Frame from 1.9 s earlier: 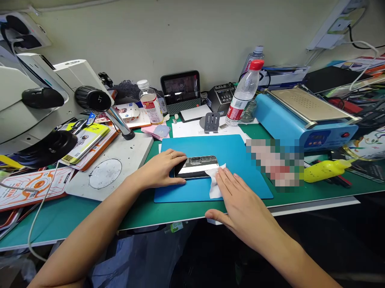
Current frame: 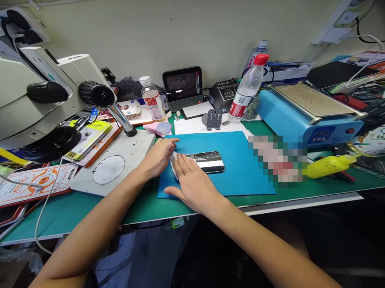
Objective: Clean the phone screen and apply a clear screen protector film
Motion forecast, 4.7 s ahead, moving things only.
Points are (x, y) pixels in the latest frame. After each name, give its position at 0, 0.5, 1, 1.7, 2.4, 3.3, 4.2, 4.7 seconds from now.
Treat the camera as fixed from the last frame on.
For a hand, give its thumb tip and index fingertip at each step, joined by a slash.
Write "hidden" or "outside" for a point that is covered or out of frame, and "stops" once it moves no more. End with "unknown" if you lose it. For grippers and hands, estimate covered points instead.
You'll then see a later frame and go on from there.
white cleaning wipe: (175, 164) (208, 173) (188, 158) (216, 178) (214, 176) (212, 172) (210, 162) (214, 159)
left hand: (172, 142)/(181, 141) (185, 157)/(189, 153) (178, 152)/(188, 142) (193, 176)/(193, 154) (192, 178)/(194, 154) (192, 180)/(195, 154) (186, 176)/(185, 153) (184, 172)/(184, 151)
right hand: (160, 191)/(173, 159) (200, 197)/(210, 167) (168, 183)/(191, 151) (205, 198)/(216, 169) (200, 194)/(217, 169) (202, 189)/(212, 164) (209, 173)/(208, 159) (209, 171)/(212, 156)

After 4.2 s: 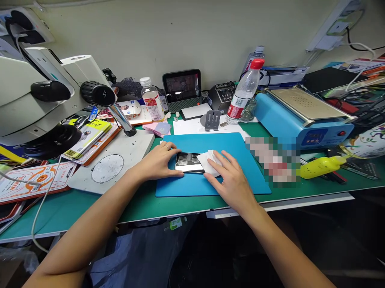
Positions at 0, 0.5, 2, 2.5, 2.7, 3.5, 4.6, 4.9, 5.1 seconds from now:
black smartphone: (194, 162) (195, 161) (192, 164) (196, 165) (201, 166) (200, 165) (199, 164) (198, 162) (197, 160)
white cleaning wipe: (208, 162) (212, 159) (200, 159) (219, 160) (225, 166) (228, 165) (225, 172) stops
left hand: (184, 175)/(183, 153) (182, 171)/(182, 151) (184, 179)/(178, 160) (186, 178)/(180, 161) (188, 179)/(181, 161) (186, 180)/(179, 160) (186, 182)/(182, 160) (191, 175)/(187, 154) (191, 170)/(190, 148)
right hand: (206, 172)/(206, 159) (207, 170)/(210, 156) (203, 174)/(198, 170) (215, 178)/(210, 166) (226, 180)/(215, 175) (225, 172)/(220, 155) (203, 174)/(199, 149) (200, 171)/(198, 149) (195, 169)/(193, 146)

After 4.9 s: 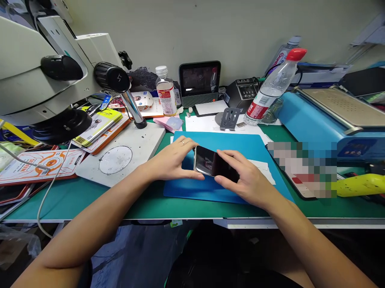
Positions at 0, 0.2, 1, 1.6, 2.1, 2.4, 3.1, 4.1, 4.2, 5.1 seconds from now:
black smartphone: (214, 164) (214, 162) (206, 158) (205, 163) (206, 163) (207, 167) stops
left hand: (207, 178)/(202, 154) (208, 173)/(206, 147) (205, 177)/(207, 141) (205, 176)/(206, 142) (205, 174)/(205, 144) (205, 173)/(205, 143) (204, 173)/(205, 144) (203, 174)/(206, 142) (203, 174)/(205, 142) (202, 173)/(207, 140)
right hand: (216, 175)/(214, 150) (211, 172)/(210, 146) (202, 160)/(191, 143) (197, 160)/(189, 144) (200, 158)/(189, 146) (200, 159)/(188, 149) (198, 158)/(188, 146) (198, 159)/(188, 139) (197, 160)/(187, 141) (197, 160)/(190, 133)

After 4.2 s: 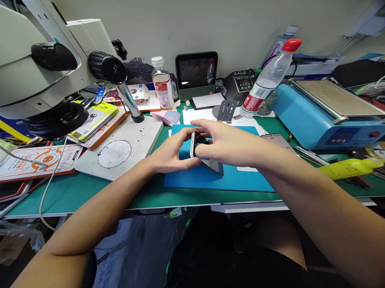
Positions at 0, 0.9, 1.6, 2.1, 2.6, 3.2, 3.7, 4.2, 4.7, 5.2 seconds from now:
black smartphone: (206, 158) (207, 158) (206, 153) (206, 152) (207, 152) (217, 160) (216, 164) (215, 163) (216, 163) (210, 162)
white cleaning wipe: (247, 168) (247, 168) (247, 168) (247, 168) (247, 168) (247, 168) (247, 168) (248, 159) (255, 151) (229, 164)
clear screen protector: hidden hidden hidden hidden (214, 150) (228, 129) (218, 139) stops
left hand: (203, 163)/(204, 133) (202, 163)/(206, 131) (202, 160)/(201, 134) (202, 160)/(199, 136) (199, 160)/(200, 138) (200, 173)/(201, 147) (198, 176)/(199, 154) stops
right hand: (197, 151)/(187, 133) (197, 150)/(189, 125) (199, 153)/(194, 128) (202, 160)/(200, 139) (210, 160)/(209, 136) (240, 128)/(246, 107) (238, 143)/(242, 126) (250, 158)/(246, 163) (257, 139)/(254, 143) (228, 183)/(224, 161)

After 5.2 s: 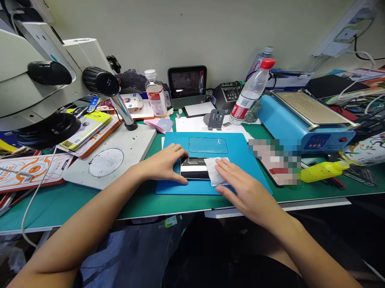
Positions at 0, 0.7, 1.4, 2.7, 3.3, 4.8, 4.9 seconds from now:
black smartphone: (200, 168) (207, 170) (205, 168) (201, 168) (199, 168) (208, 168) (208, 168)
white cleaning wipe: (216, 170) (191, 164) (186, 159) (217, 174) (219, 166) (191, 167) (197, 172)
left hand: (188, 184)/(189, 160) (188, 184)/(190, 150) (177, 153)/(189, 149) (185, 164)/(194, 152) (187, 168)/(195, 153) (179, 155)/(188, 139) (180, 155)/(189, 141)
right hand: (216, 188)/(213, 166) (164, 209)/(175, 165) (161, 189)/(179, 156) (200, 212)/(212, 178) (186, 191)/(207, 162) (164, 211)/(176, 169) (176, 217)/(184, 175)

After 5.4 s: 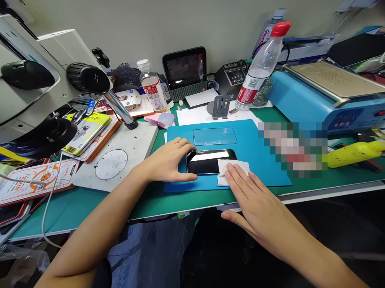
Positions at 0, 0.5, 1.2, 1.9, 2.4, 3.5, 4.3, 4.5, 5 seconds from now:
white cleaning wipe: (232, 170) (225, 169) (225, 172) (237, 165) (233, 156) (223, 174) (227, 167) (202, 159) (225, 168)
left hand: (198, 179)/(198, 153) (194, 177)/(199, 156) (193, 176)/(201, 153) (193, 174)/(200, 153) (195, 176)/(199, 151) (192, 163)/(192, 155) (185, 169)/(188, 156) (177, 156)/(183, 152) (175, 151)/(183, 149)
right hand: (220, 212)/(222, 172) (200, 220)/(211, 175) (203, 215)/(213, 175) (206, 202)/(220, 165) (191, 177)/(218, 150) (203, 215)/(211, 175) (188, 202)/(212, 165) (174, 201)/(190, 162) (209, 204)/(213, 167)

